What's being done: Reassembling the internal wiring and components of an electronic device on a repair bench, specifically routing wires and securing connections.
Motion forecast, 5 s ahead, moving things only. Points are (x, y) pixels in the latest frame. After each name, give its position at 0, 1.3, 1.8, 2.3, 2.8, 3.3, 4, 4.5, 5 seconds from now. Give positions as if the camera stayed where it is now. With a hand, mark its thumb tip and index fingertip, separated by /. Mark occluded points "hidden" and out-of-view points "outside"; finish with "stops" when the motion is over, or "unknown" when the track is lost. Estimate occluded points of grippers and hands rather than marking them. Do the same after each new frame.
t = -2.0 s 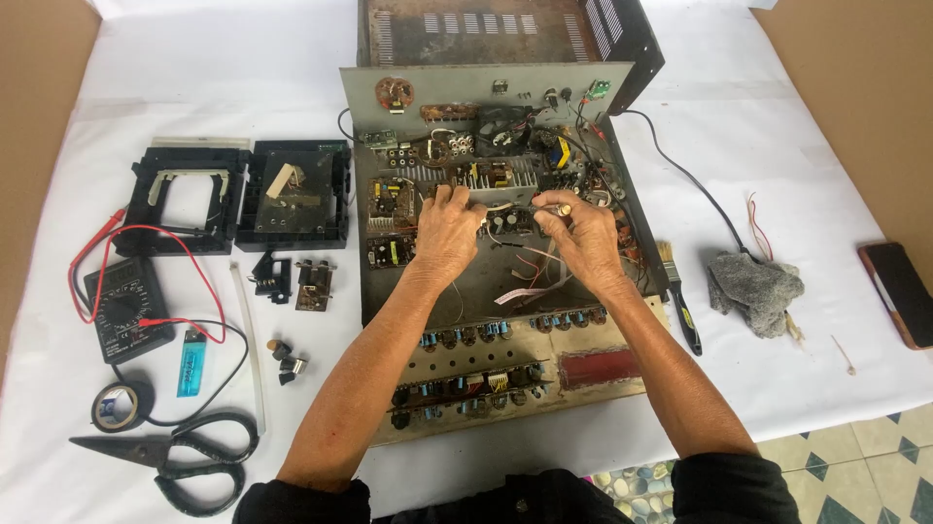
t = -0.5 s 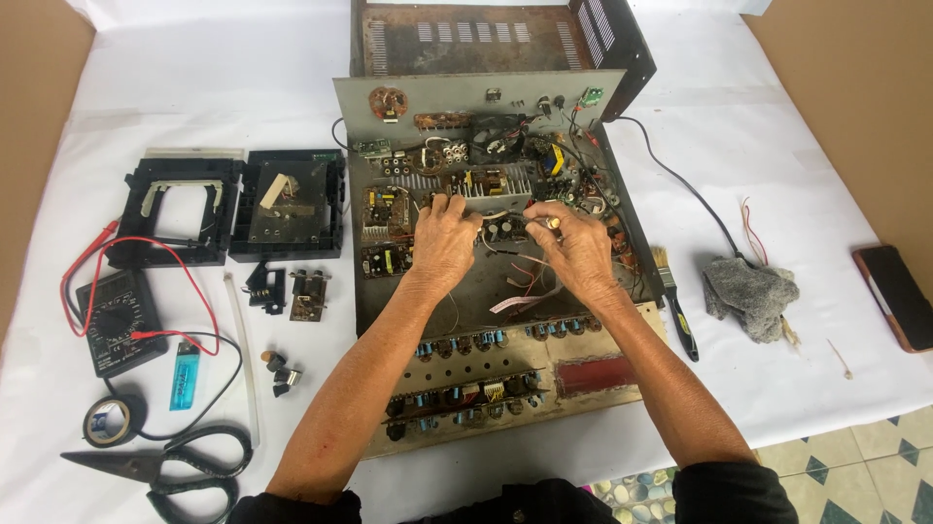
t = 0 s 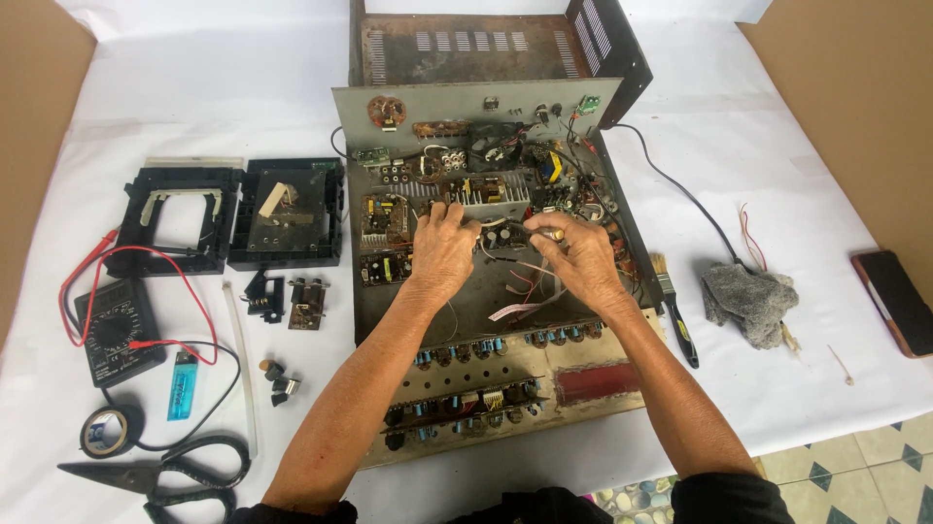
left hand: (465, 259)/(471, 234) (467, 258)/(470, 234) (468, 245)/(470, 235) stops

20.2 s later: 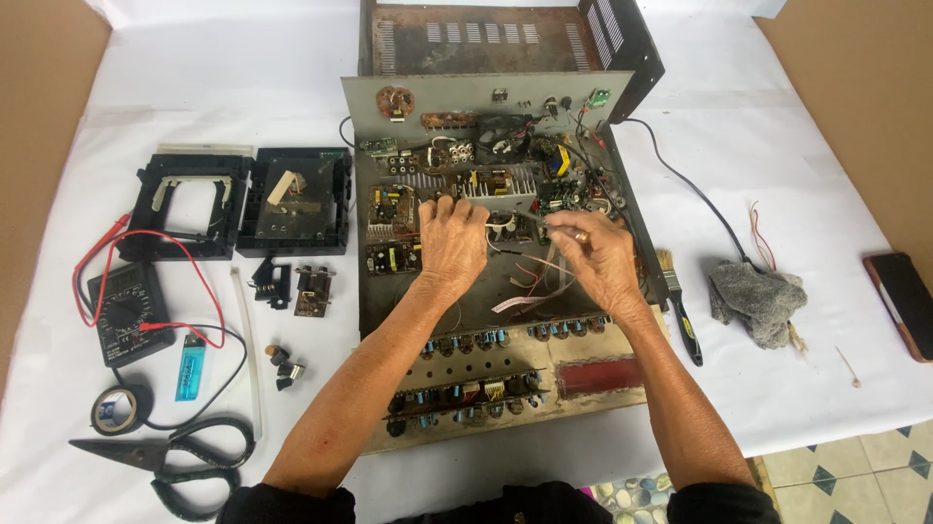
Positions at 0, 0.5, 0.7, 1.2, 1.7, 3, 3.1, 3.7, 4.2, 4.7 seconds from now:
left hand: (478, 234)/(477, 226) (484, 235)/(487, 227) (487, 239)/(491, 232) (489, 253)/(496, 237) (489, 250)/(497, 242) (502, 243)/(495, 242) (501, 243)/(495, 240) (511, 296)/(483, 275) (515, 303)/(489, 283) (520, 300)/(492, 285)

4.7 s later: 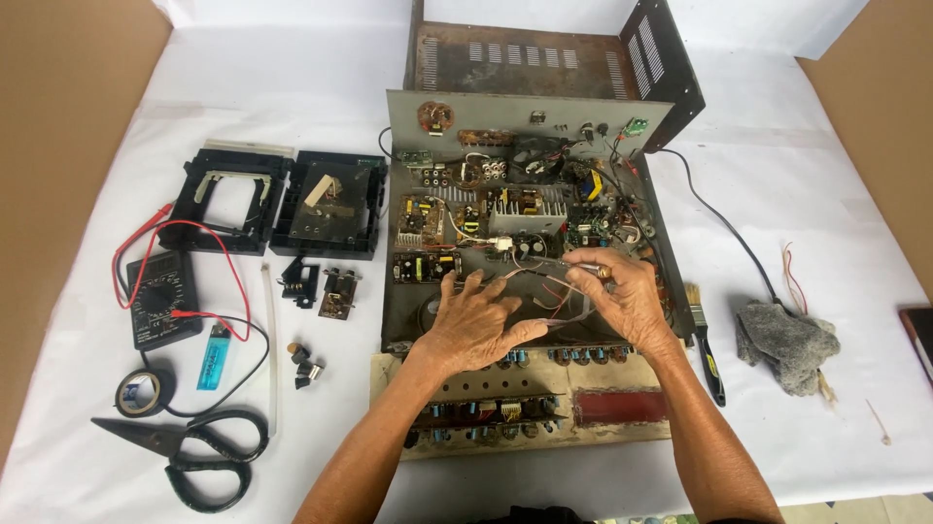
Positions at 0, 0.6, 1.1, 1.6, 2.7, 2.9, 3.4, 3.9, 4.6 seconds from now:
slim metal screwdriver with brass cap: (579, 268) (557, 215) (582, 216) (580, 220) (578, 214) (573, 217) (576, 219) (537, 198) (532, 201)
right hand: (569, 267)/(566, 254) (529, 217)/(535, 218) (562, 213)/(558, 213) (560, 215)/(560, 215) (563, 215)/(578, 201) (557, 220)/(568, 207) (565, 226)/(577, 204) (532, 211)/(533, 190) (525, 215)/(526, 183)

